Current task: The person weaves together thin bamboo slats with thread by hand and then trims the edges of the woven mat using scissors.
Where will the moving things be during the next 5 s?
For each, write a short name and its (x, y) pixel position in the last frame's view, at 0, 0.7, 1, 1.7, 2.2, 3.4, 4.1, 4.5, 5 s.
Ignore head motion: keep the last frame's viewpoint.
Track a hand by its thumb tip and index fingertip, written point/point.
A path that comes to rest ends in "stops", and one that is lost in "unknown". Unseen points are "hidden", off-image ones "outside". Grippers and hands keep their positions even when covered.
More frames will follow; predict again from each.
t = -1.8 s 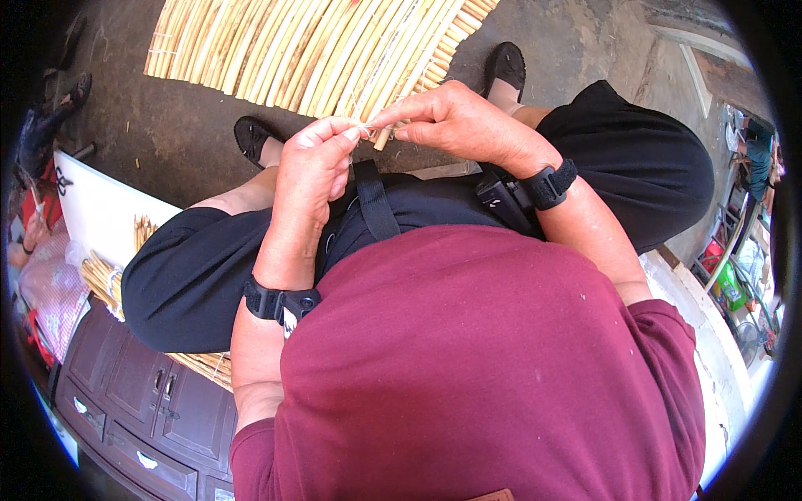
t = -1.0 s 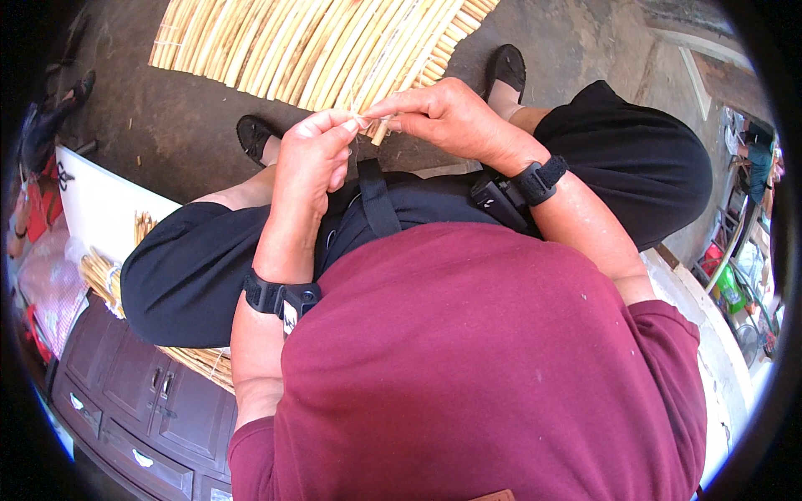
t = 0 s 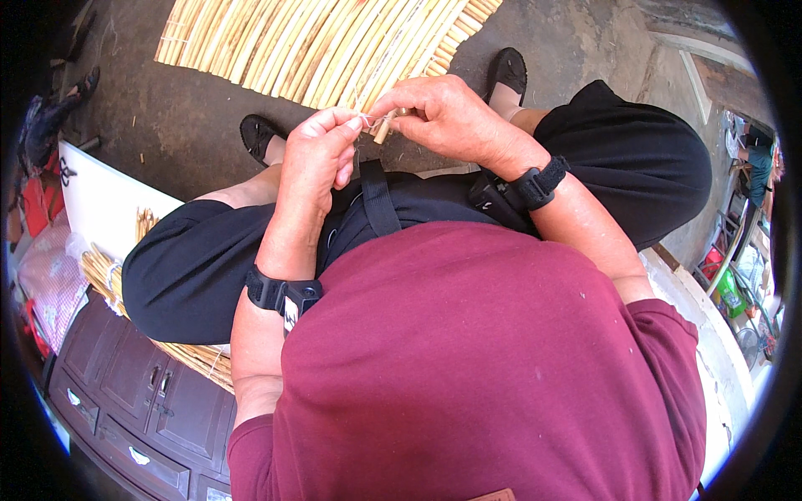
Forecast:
white thread with needle: (367, 120) (366, 119) (365, 119) (364, 119) (362, 110) (362, 112) (362, 110) (364, 96) (364, 96)

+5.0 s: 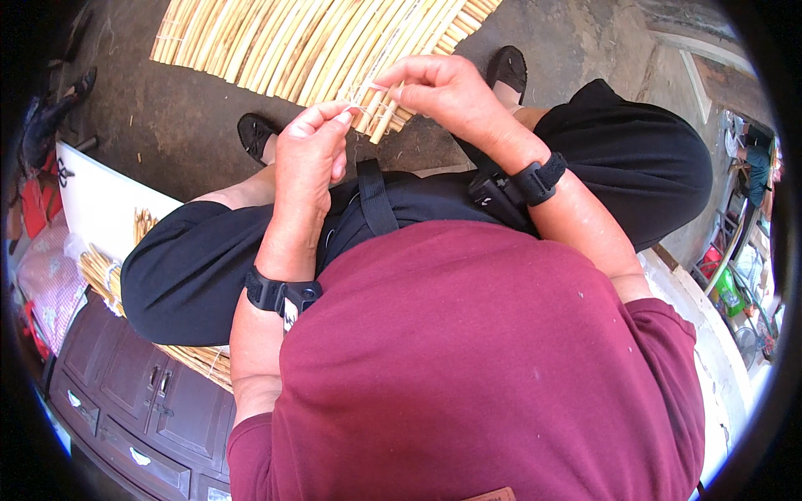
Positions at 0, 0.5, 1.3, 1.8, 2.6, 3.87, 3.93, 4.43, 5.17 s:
white thread with needle: (362, 95) (357, 111) (352, 117) (351, 118) (364, 105) (358, 93) (359, 95) (363, 141) (269, 162)
left hand: (347, 112)/(355, 109) (341, 111)/(339, 115) (331, 124)/(331, 127) (331, 124)/(331, 127) (362, 127)/(356, 109) (340, 113)/(338, 107) (341, 117)/(340, 115) (364, 230)/(348, 234) (119, 396)/(100, 357)
right hand: (392, 95)/(380, 89) (385, 101)/(384, 102) (380, 113)/(376, 111) (377, 113)/(373, 114) (379, 100)/(365, 104) (384, 86)/(379, 93) (385, 85)/(381, 91) (381, 79)/(378, 87) (374, 83)/(377, 89)

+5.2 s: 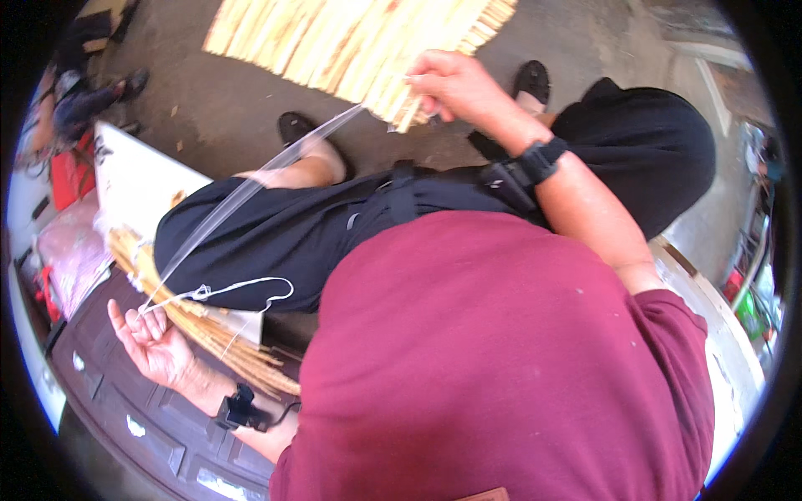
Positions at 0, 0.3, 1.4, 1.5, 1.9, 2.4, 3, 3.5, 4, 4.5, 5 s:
white thread with needle: (313, 135) (268, 185) (330, 139) (328, 136) (319, 141) (294, 167) (411, 72) (398, 95) (400, 89) (396, 87) (397, 102)
left hand: (128, 335)/(118, 298) (115, 347)/(107, 332) (173, 300)/(172, 291) (161, 296)/(159, 283) (283, 261)/(286, 251) (241, 257)/(195, 241) (275, 176)/(277, 155) (373, 112)/(377, 117) (359, 111)/(363, 116) (336, 105)/(344, 106) (375, 108)/(377, 106)
right hand: (408, 80)/(410, 86) (423, 75)/(424, 81) (433, 64)/(431, 71) (434, 64)/(432, 71) (432, 69)/(428, 75) (415, 77)/(414, 83) (424, 69)/(422, 69) (431, 56)/(428, 58) (434, 53)/(432, 55) (432, 58)/(432, 59) (420, 89)/(422, 90)

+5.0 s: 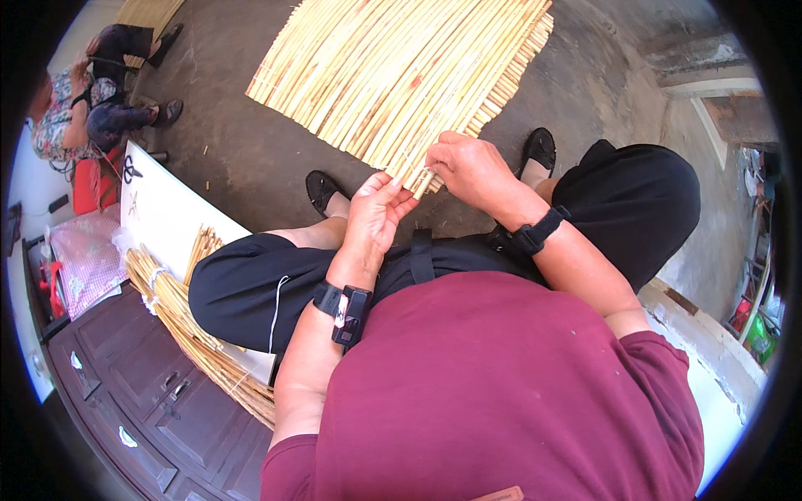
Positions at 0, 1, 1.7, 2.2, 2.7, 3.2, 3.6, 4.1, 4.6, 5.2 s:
woven bamboo slat mat: (403, 69) (403, 69) (403, 69) (403, 69) (403, 69) (403, 69) (403, 69) (403, 69) (403, 69) (392, 88)
white thread with needle: (416, 173) (412, 174) (437, 153) (444, 156) (459, 171) (458, 171) (451, 173) (419, 151) (418, 151) (411, 170)
left hand: (396, 177)/(397, 176) (396, 178)/(397, 175) (369, 160)/(369, 156) (379, 169)/(385, 178) (356, 188)/(354, 134) (398, 156)/(412, 123) (370, 170)/(383, 141) (391, 172)/(396, 177) (378, 172)/(376, 167) (362, 150)/(372, 146)
right hand: (437, 163)/(439, 164) (429, 169)/(429, 169) (454, 139)/(451, 139) (465, 144)/(466, 149) (477, 171)/(477, 173) (465, 163)/(465, 166) (463, 175)/(464, 171) (435, 152)/(433, 146) (432, 146)/(430, 147) (428, 168)/(423, 168)

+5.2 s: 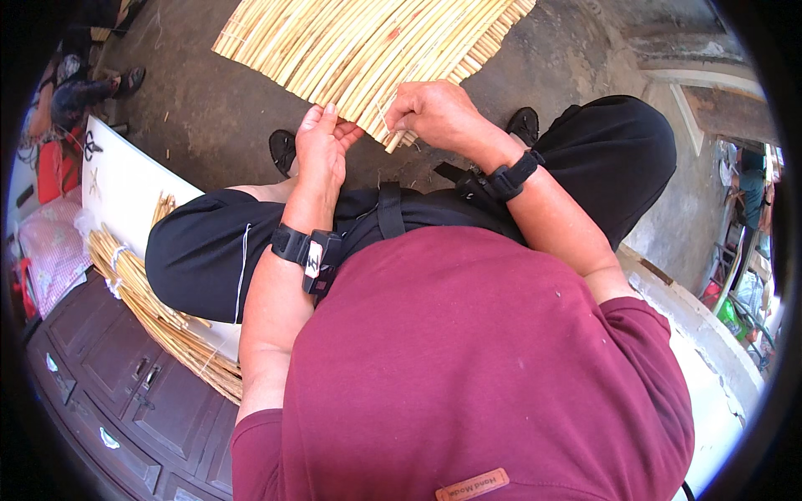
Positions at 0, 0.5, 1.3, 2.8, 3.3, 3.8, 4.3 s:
white thread with needle: (383, 123) (426, 189) (401, 123) (395, 158) (390, 158) (431, 130) (428, 126)
left hand: (331, 103)/(341, 100) (327, 101)/(340, 98) (349, 110)/(365, 110) (394, 155)/(400, 164) (378, 130)/(388, 138) (414, 124)/(420, 137) (347, 146)/(331, 140)
right hand: (401, 121)/(396, 121) (454, 191)/(451, 189) (423, 111)/(419, 109) (409, 88)/(405, 87) (409, 84)/(408, 79) (489, 71)/(484, 71) (462, 111)/(459, 110)

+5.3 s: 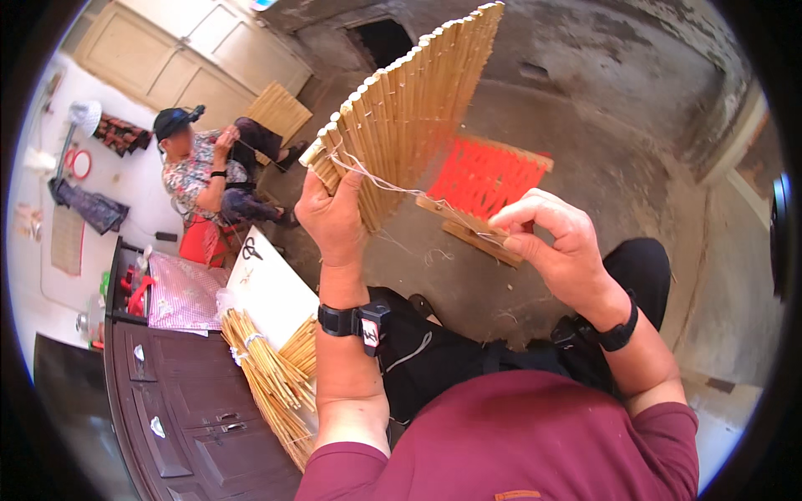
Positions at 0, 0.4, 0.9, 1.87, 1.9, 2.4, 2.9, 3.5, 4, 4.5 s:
woven bamboo slat mat: (407, 119) (449, 116) (451, 113) (506, 170) (508, 176) (491, 224) (503, 209) stops
white thread with needle: (420, 194) (429, 220) (442, 213) (502, 254) (513, 261) (539, 288) (512, 314) (512, 314) (512, 314) (508, 319)
blue-handled scissors: hidden hidden hidden hidden hidden hidden hidden (603, 357) (660, 316) (542, 314)
left hand: (360, 166)/(345, 149) (381, 156)/(368, 143) (408, 160)/(392, 145) (477, 214)/(480, 199) (484, 218)/(490, 205) (484, 279)/(497, 266) (459, 277)/(466, 276) (468, 291)/(474, 291) (488, 293)/(494, 296) (507, 291)/(510, 293)
right hand: (510, 239)/(501, 225) (474, 192)/(474, 187) (475, 165)/(461, 153) (577, 164)/(565, 161) (581, 172)/(568, 167) (545, 300)/(544, 305) (696, 262)/(691, 258) (600, 374)/(607, 366) (659, 314)/(657, 310) (539, 312)/(534, 322)

